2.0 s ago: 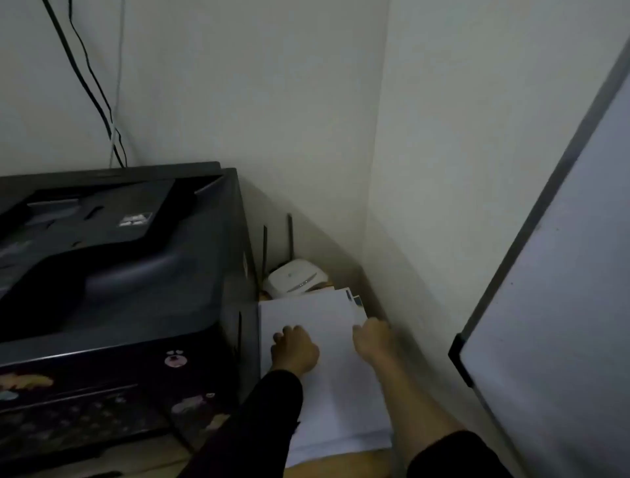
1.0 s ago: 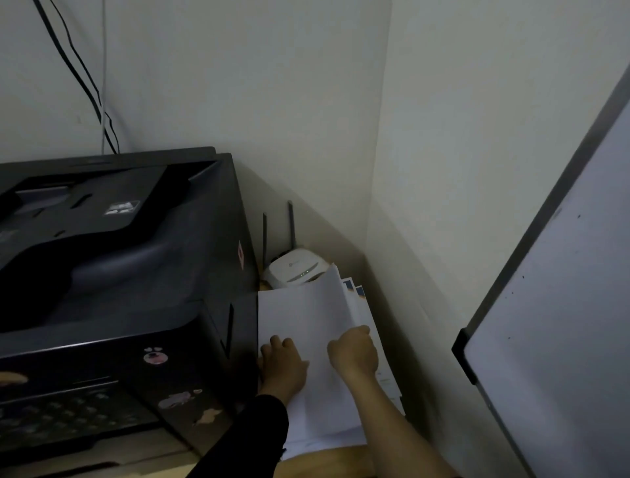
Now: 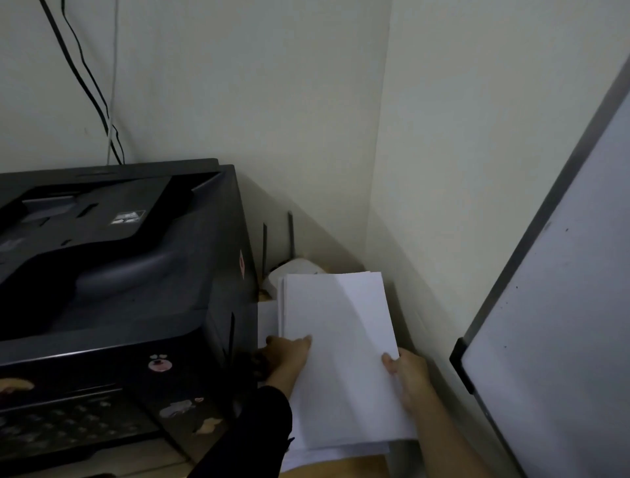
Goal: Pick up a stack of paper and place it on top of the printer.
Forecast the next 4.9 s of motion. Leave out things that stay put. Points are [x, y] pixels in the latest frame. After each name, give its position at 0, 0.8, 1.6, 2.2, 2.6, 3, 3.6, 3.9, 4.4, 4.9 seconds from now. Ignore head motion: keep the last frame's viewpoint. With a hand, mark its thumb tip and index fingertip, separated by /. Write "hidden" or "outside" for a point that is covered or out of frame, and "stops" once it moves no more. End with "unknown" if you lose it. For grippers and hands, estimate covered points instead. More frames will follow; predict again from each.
stack of white paper: [341, 353] [275, 203] outside outside outside outside outside outside outside outside
left hand: [309, 339]/[278, 347] [205, 148]/[213, 151] outside outside outside outside outside outside outside outside
right hand: [383, 360]/[383, 359] [319, 202]/[325, 201] outside outside outside outside outside outside outside outside

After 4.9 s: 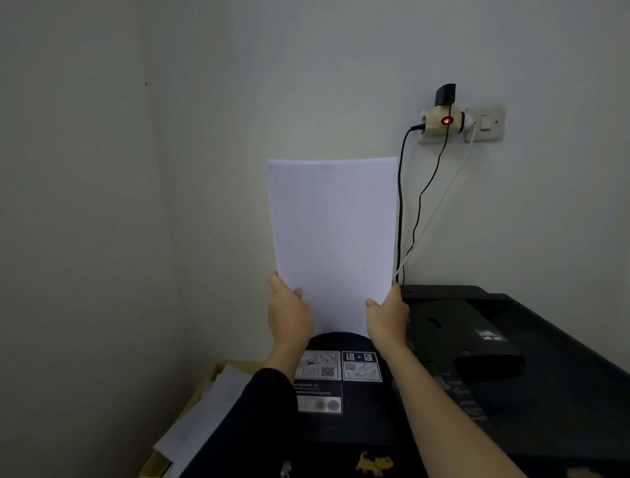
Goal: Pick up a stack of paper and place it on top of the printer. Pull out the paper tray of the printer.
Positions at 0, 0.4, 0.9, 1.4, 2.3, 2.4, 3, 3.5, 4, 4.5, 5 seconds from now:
stack of white paper: [335, 248] [332, 302] [333, 339] stops
left hand: [291, 296]/[281, 278] [282, 298]/[279, 301] [285, 337]/[276, 332] [366, 356]/[341, 318] outside outside outside outside outside outside outside
right hand: [370, 301]/[378, 286] [383, 309]/[381, 312] [381, 352]/[382, 347] [436, 352]/[444, 328] outside outside outside outside outside outside outside

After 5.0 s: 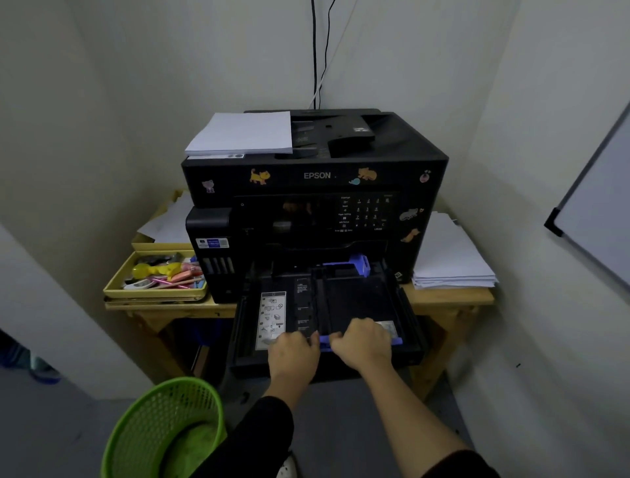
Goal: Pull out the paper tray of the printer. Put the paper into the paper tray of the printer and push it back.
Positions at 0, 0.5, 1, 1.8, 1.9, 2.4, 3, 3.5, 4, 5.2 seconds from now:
stack of white paper: [243, 132] [243, 132] [243, 132] [243, 132] [243, 132] [243, 132] [245, 131] [254, 119] [261, 90] [243, 57]
black printer paper tray: [325, 315] [321, 318] [316, 320] [323, 329] stops
left hand: [314, 328]/[300, 352] [311, 331]/[302, 344] [303, 335]/[299, 345] [287, 286]/[272, 276] [277, 249]/[262, 238] [241, 122]/[231, 116] [245, 133]/[235, 135] [233, 121]/[218, 124] [228, 87]/[223, 94] [226, 81]/[220, 89]
right hand: [335, 329]/[351, 341] [337, 329]/[349, 340] [333, 333]/[344, 344] [316, 268]/[331, 257] [308, 232]/[322, 222] [290, 125]/[297, 127] [276, 133]/[282, 137] [280, 116]/[285, 120] [293, 86]/[293, 87] [278, 86]/[284, 81]

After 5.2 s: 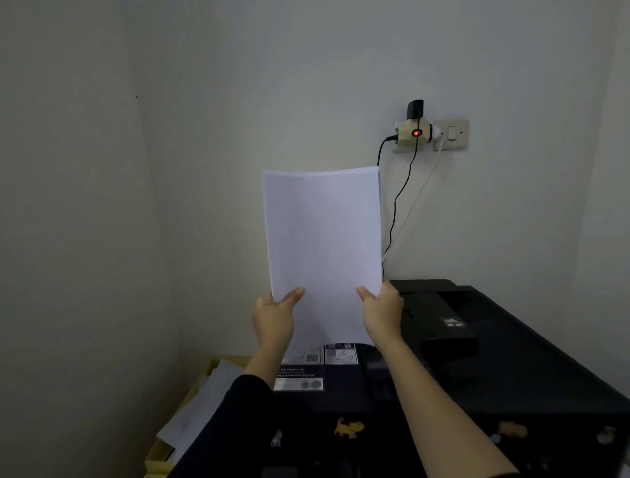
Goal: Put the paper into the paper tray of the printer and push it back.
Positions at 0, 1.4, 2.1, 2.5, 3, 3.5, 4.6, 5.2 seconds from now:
stack of white paper: [324, 261] outside outside outside outside outside outside outside
left hand: [304, 287]/[293, 290] outside outside outside outside outside outside outside
right hand: [361, 288]/[365, 279] outside outside outside outside outside outside outside

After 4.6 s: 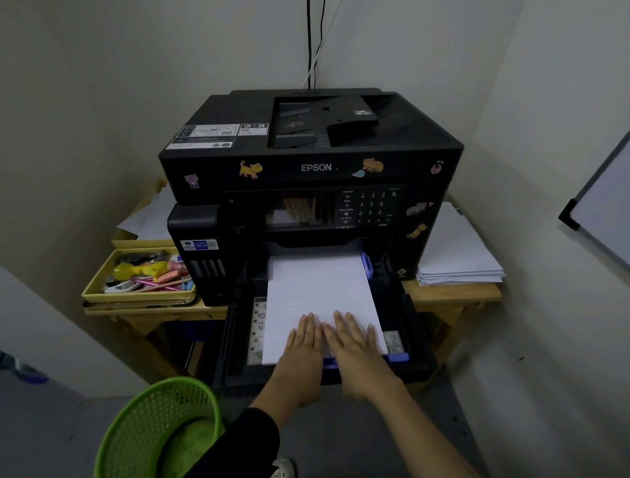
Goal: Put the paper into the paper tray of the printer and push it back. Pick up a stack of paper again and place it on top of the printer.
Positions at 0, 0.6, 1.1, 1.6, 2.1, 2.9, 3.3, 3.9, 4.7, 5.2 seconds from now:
stack of white paper: [321, 304] [318, 272] [316, 265] [319, 259] [311, 257] hidden hidden hidden hidden hidden
black printer paper tray: [325, 327] [321, 291] [319, 282] [318, 280] [316, 268] [316, 264] stops
thin stack of white paper: [455, 243] [455, 243] [455, 243] [455, 243] [455, 243] [455, 243] [455, 243] [455, 243] [441, 232] [443, 233]
left hand: [308, 373]/[317, 317] [311, 316]/[310, 274] [311, 305]/[255, 289] [279, 245]/[271, 290] [271, 238]/[272, 271] [286, 238]/[265, 268] [355, 269]/[347, 272] [459, 243]/[449, 247] [441, 260]/[429, 252] [442, 260]/[429, 252]
right hand: [351, 375]/[328, 315] [338, 313]/[325, 272] [336, 298]/[377, 261] [366, 243]/[383, 289] [360, 234]/[366, 256] [360, 233]/[361, 247] [398, 266]/[416, 275] [482, 241]/[493, 239] [468, 237]/[482, 242] [461, 240]/[478, 240]

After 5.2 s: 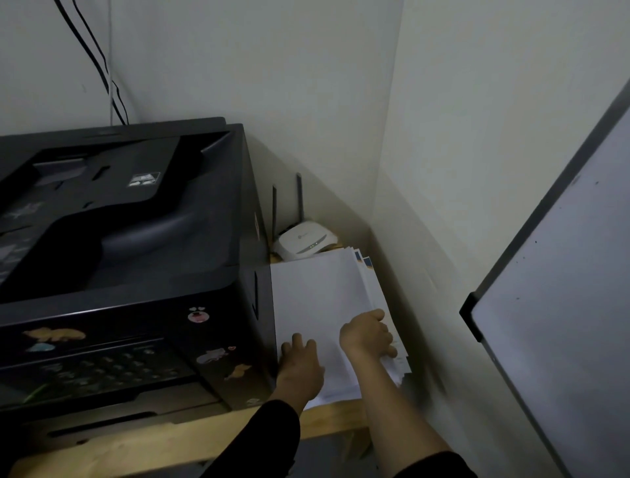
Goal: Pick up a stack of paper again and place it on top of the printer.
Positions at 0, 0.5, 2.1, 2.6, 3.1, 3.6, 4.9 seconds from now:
thin stack of white paper: [325, 319] [322, 316] outside outside outside outside outside
left hand: [322, 363]/[310, 345] [319, 363]/[306, 346] outside outside outside outside outside
right hand: [349, 328]/[374, 323] [362, 319]/[367, 320] [73, 174]/[75, 174] outside outside outside outside

